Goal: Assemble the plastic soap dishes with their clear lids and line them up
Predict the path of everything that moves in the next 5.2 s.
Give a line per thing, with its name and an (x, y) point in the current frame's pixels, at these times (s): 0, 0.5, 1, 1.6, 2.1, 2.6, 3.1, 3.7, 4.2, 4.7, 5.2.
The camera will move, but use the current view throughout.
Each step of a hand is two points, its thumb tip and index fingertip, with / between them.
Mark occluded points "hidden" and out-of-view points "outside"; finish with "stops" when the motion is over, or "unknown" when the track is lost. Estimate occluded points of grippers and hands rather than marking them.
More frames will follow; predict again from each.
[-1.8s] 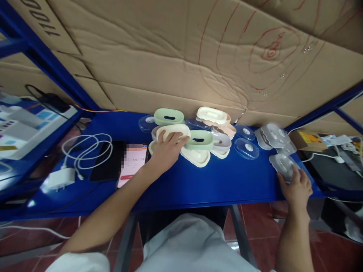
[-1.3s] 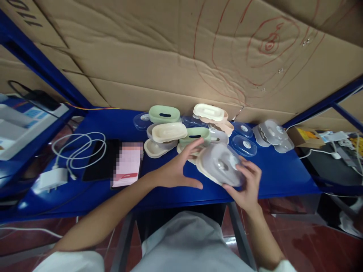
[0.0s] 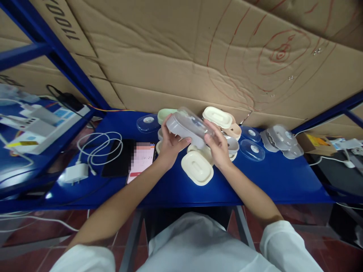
grey slotted soap dish insert: (186, 131) (153, 114) (173, 116) (176, 111) stops
clear oval lid: (282, 135) (282, 135) (282, 135) (282, 135) (280, 132) (203, 126) hidden hidden hidden hidden hidden
grey slotted soap dish insert: (280, 140) (280, 140) (280, 140) (280, 140) (278, 136) (198, 136) (181, 122) (206, 110) (204, 112) (202, 115) (202, 115)
cream soap dish base: hidden hidden hidden hidden hidden hidden (185, 135) (175, 122) (199, 108) (208, 106) (208, 106)
left hand: (192, 140)/(174, 115) (168, 121)/(131, 104) (177, 128)/(155, 103) (186, 136)/(180, 120) (208, 168)/(207, 170) (195, 147)/(182, 119) (181, 131)/(163, 112) (179, 128)/(159, 110) (182, 130)/(167, 108) (185, 133)/(181, 125) (210, 165)/(210, 142)
right hand: (205, 137)/(204, 120) (193, 134)/(196, 123) (179, 126)/(173, 123) (249, 129)/(247, 120) (274, 137)/(283, 129) (207, 141)/(201, 122) (205, 128)/(201, 109) (209, 116)/(206, 110) (203, 124)/(199, 120) (269, 120)/(269, 114) (263, 153)/(276, 140)

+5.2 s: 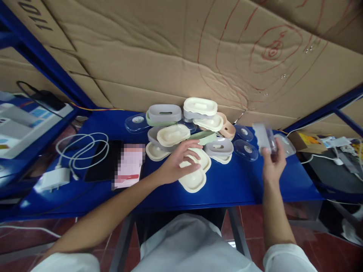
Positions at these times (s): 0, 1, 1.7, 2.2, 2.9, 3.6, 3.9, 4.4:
clear oval lid: (269, 139) (242, 137) (245, 140) stops
grey slotted soap dish insert: (262, 139) (197, 154) (242, 125) (243, 131) stops
cream soap dish base: hidden hidden (194, 154) (197, 153) (239, 123) stops
clear oval lid: (286, 144) (286, 144) (286, 144) (286, 144) (280, 141) (214, 192) (235, 177) (241, 168)
grey slotted soap dish insert: (286, 149) (286, 149) (286, 149) (286, 149) (277, 145) (204, 198) (194, 213) (209, 200)
left hand: (200, 167)/(200, 143) (196, 164)/(189, 136) (193, 160)/(188, 133) (195, 164)/(188, 134) (200, 167)/(200, 144) (220, 231)/(200, 173) (203, 255)/(185, 196) (221, 234)/(198, 184)
right hand: (256, 153)/(269, 139) (235, 149)/(241, 133) (239, 130)/(240, 127) (207, 173)/(202, 160) (275, 133)/(284, 131) (219, 221)/(222, 186) (238, 190)/(241, 176) (221, 226)/(213, 208)

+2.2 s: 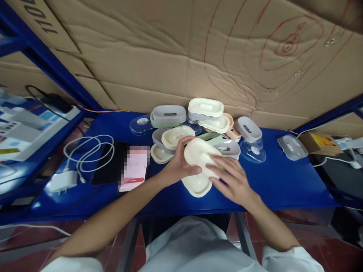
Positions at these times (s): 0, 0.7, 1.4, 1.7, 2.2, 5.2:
cream soap dish base: (203, 157) (246, 126) stops
clear oval lid: (293, 146) (290, 144) (221, 201) (243, 183) (249, 173) (249, 173)
grey slotted soap dish insert: (292, 150) (287, 148) (211, 206) (201, 223) (217, 209) (226, 197)
cream soap dish base: hidden hidden hidden hidden (209, 227) (190, 209)
left hand: (202, 170)/(194, 138) (207, 173)/(207, 149) (230, 245)/(207, 181) (211, 271)/(191, 204) (230, 247)/(204, 191) (188, 222)/(166, 191)
right hand: (214, 180)/(209, 167) (285, 136)/(295, 134) (227, 231)/(229, 193) (246, 197)/(249, 181) (229, 238)/(221, 218) unknown

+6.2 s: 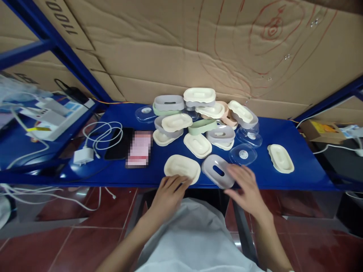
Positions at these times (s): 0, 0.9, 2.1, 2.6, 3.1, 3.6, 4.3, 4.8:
cream soap dish base: (182, 168) hidden (191, 182) hidden hidden hidden hidden hidden
clear oval lid: (243, 155) (243, 155) (229, 160) (189, 168) (190, 168) (198, 168) (269, 125) (272, 128)
grey slotted soap dish insert: (218, 171) (190, 166) (190, 170) (187, 174) (188, 174) (196, 175) (267, 130) (270, 133)
cream soap dish base: (197, 144) (197, 144) (197, 144) (197, 144) (197, 144) (197, 144) (197, 144) (197, 153)
grey slotted soap dish insert: (221, 134) (221, 134) (221, 134) (221, 134) (221, 134) (221, 134) (221, 134) (222, 142)
left hand: (180, 188)/(195, 181) (182, 181)/(186, 170) (182, 183)/(183, 166) (183, 183)/(180, 161) (182, 184)/(181, 164) (182, 185)/(179, 163) (179, 177)/(183, 171) (193, 167)/(201, 163)
right hand: (232, 182)/(232, 167) (200, 183)/(191, 176) (230, 173)/(233, 163) (195, 184)/(192, 172) (199, 184)/(192, 173) (207, 182)/(207, 166) (264, 130)/(271, 125) (225, 151)/(223, 145)

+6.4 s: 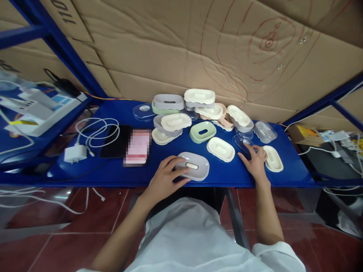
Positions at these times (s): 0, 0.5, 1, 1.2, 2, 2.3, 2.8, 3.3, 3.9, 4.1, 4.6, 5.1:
grey slotted soap dish insert: (243, 124) (243, 124) (243, 124) (243, 124) (243, 124) (243, 124) (243, 124) (248, 129) (215, 153) (196, 159) (188, 157) (189, 159)
grey slotted soap dish insert: (192, 165) (195, 168) (194, 170) (194, 171) (291, 159) stops
clear oval lid: (243, 144) (240, 147) (195, 164) (196, 166) (293, 155) stops
cream soap dish base: (221, 150) (221, 150) (221, 150) (221, 150) (221, 150) (221, 150) (197, 162) (195, 162) (191, 161) (184, 167) (189, 169) (190, 170)
left hand: (187, 177)/(190, 171) (188, 179)/(192, 168) (190, 180)/(188, 156) (189, 179)/(189, 159) (186, 173)/(188, 163) (186, 172)/(188, 165) (187, 175)/(192, 163) (188, 175)/(190, 167) (185, 172)/(188, 162) (185, 172)/(188, 155) (185, 172)/(187, 166) (186, 174)/(187, 170)
right hand: (240, 151)/(245, 143) (247, 158)/(248, 150) (202, 180)/(200, 169) (203, 183)/(199, 173) (284, 158)/(302, 156) (280, 158)/(290, 150) (222, 159)/(219, 149) (241, 136)/(247, 129) (225, 167)/(225, 160) (207, 176)/(207, 165) (208, 169)/(198, 162) (234, 148)/(233, 139)

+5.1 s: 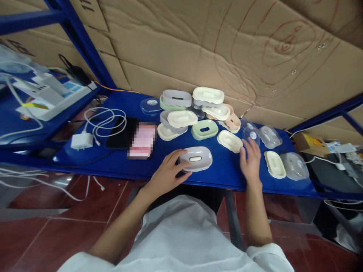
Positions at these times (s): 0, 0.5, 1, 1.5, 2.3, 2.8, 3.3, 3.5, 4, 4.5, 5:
clear oval lid: (252, 137) (253, 147) (195, 160) (196, 161) (283, 133) (280, 134) stops
grey slotted soap dish insert: (195, 158) (195, 162) (193, 166) (195, 167) (281, 136) (279, 138) stops
cream soap dish base: (230, 141) (230, 141) (230, 141) (230, 141) (230, 141) (230, 141) (212, 144) (207, 145) hidden hidden hidden
green slotted soap dish insert: (205, 129) (205, 129) (205, 129) (205, 129) (205, 129) (205, 129) (201, 129) (206, 133) (202, 139) (203, 142) (204, 145)
cream soap dish base: (183, 118) (183, 118) (183, 118) (183, 118) (183, 118) (183, 118) (183, 118) (183, 118) (183, 118) (183, 118) (191, 122)
grey slotted soap dish insert: (164, 120) (164, 120) (164, 120) (164, 120) (164, 120) (164, 120) (164, 120) (164, 120) (164, 120) (164, 120) (179, 126)
left hand: (189, 172)/(190, 168) (187, 175)/(186, 169) (189, 175)/(188, 150) (189, 175)/(190, 152) (187, 170)/(191, 162) (192, 161)/(198, 154) (198, 142)/(199, 140) (200, 146)/(203, 144) (200, 156)/(204, 153) (164, 120)/(172, 116) (174, 128)/(179, 118)
right hand: (238, 151)/(237, 143) (247, 151)/(255, 145) (196, 176)/(192, 163) (197, 177)/(195, 160) (280, 136)/(290, 133) (252, 129)/(251, 131) (205, 161)/(209, 158) (207, 162)/(205, 156) (210, 155)/(203, 150) (210, 154)/(204, 149) (208, 159)/(204, 149)

